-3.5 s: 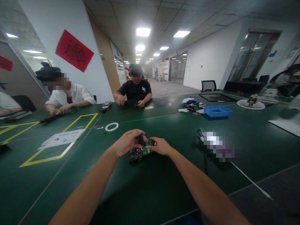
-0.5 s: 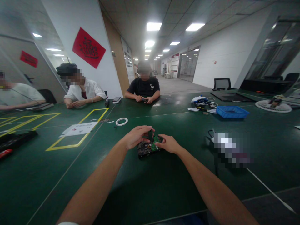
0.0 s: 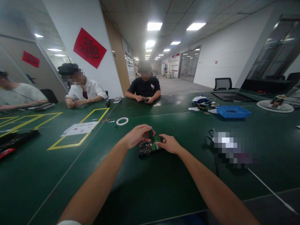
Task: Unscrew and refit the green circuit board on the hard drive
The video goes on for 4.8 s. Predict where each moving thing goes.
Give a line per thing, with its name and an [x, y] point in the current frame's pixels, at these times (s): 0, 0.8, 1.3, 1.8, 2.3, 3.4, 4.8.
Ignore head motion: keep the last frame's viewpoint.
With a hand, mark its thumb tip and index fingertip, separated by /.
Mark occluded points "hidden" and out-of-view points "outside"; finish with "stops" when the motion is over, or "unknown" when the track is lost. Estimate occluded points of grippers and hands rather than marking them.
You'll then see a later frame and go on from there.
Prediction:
black hard drive: [149, 148] [149, 148] [149, 148] [149, 148] [149, 148] [149, 148] [155, 141]
green circuit board: [155, 144] [155, 144] [155, 144] [155, 144] [155, 144] [155, 144] [155, 133]
green-handled screwdriver: [150, 135] [150, 134] [151, 134] [152, 135] [151, 139] [166, 130] [166, 138]
left hand: [153, 127]/[154, 130] [152, 127]/[154, 129] [152, 126]/[155, 129] [155, 130]/[155, 130] [155, 134]/[157, 129] [156, 139]/[152, 123] [152, 136]/[149, 140]
right hand: [157, 143]/[159, 136] [157, 143]/[159, 136] [157, 142]/[159, 135] [157, 142]/[159, 135] [157, 141]/[159, 136] [166, 131]/[167, 120] [163, 144]/[161, 143]

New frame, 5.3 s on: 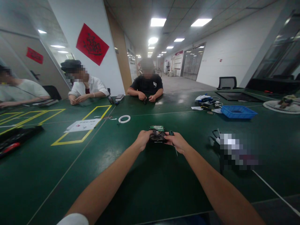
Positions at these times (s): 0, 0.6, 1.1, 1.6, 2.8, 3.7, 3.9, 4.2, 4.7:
black hard drive: [158, 137] [154, 133] [144, 132] [117, 132] [96, 129] [157, 141] [157, 142] [159, 141] [164, 146]
green circuit board: [157, 129] [154, 125] [145, 124] [120, 125] [120, 131] stops
green-handled screwdriver: [173, 139] [169, 139] [169, 139] [171, 138] [172, 138] [176, 137] [177, 134] stops
left hand: [154, 131]/[153, 133] [146, 126]/[157, 128] [137, 125]/[148, 126] [112, 125]/[120, 127] [93, 122]/[100, 125] [156, 130]/[154, 136] [153, 126]/[152, 129] [157, 140]/[152, 132] [156, 140]/[157, 134]
right hand: [164, 137]/[163, 134] [162, 134]/[162, 129] [163, 133]/[162, 132] [166, 131]/[164, 132] [167, 131]/[165, 132] [169, 134]/[169, 131] [171, 134]/[170, 132] [171, 136]/[169, 133] [174, 135]/[173, 132]

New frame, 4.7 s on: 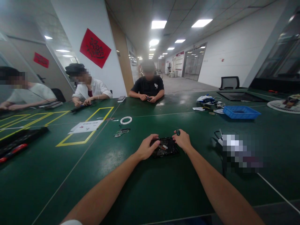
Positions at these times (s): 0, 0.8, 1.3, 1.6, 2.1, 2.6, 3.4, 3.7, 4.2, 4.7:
green circuit board: [121, 133] [124, 131] [124, 131] [123, 130] [111, 124] [113, 126] [114, 130] [114, 132] stops
left hand: [157, 141]/[158, 135] [123, 131]/[116, 131] [123, 132]/[116, 131] [122, 131]/[115, 129] [108, 126]/[107, 125] unknown

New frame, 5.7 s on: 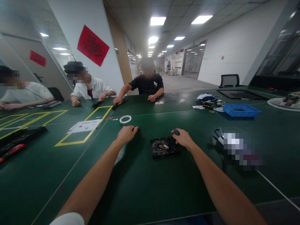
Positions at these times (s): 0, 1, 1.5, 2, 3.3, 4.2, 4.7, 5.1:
black hard drive: [165, 147] [164, 146] [159, 146] [157, 145] [157, 147] [156, 144] stops
green circuit board: hidden [143, 131] [142, 131] [141, 125] [167, 136] [163, 139] stops
left hand: [138, 127]/[134, 133] [143, 127]/[140, 134] [142, 130]/[139, 133] [141, 125]/[140, 126] [161, 148]/[161, 136] [157, 153]/[160, 135] [157, 143]/[156, 142] [157, 143]/[156, 143]
right hand: [173, 135]/[172, 133] [175, 153]/[169, 136] [169, 153]/[166, 136] [166, 149]/[165, 134] [169, 130]/[170, 129] [166, 133]/[168, 132] stops

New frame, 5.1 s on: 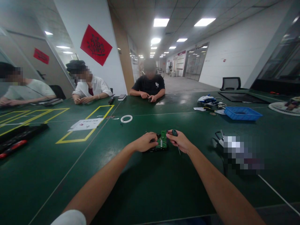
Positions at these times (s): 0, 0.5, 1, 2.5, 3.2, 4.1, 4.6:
right hand: [166, 135]/[167, 133] [167, 135]/[167, 134] [166, 136]/[167, 134] [167, 139]/[171, 139] [164, 142]/[166, 135] stops

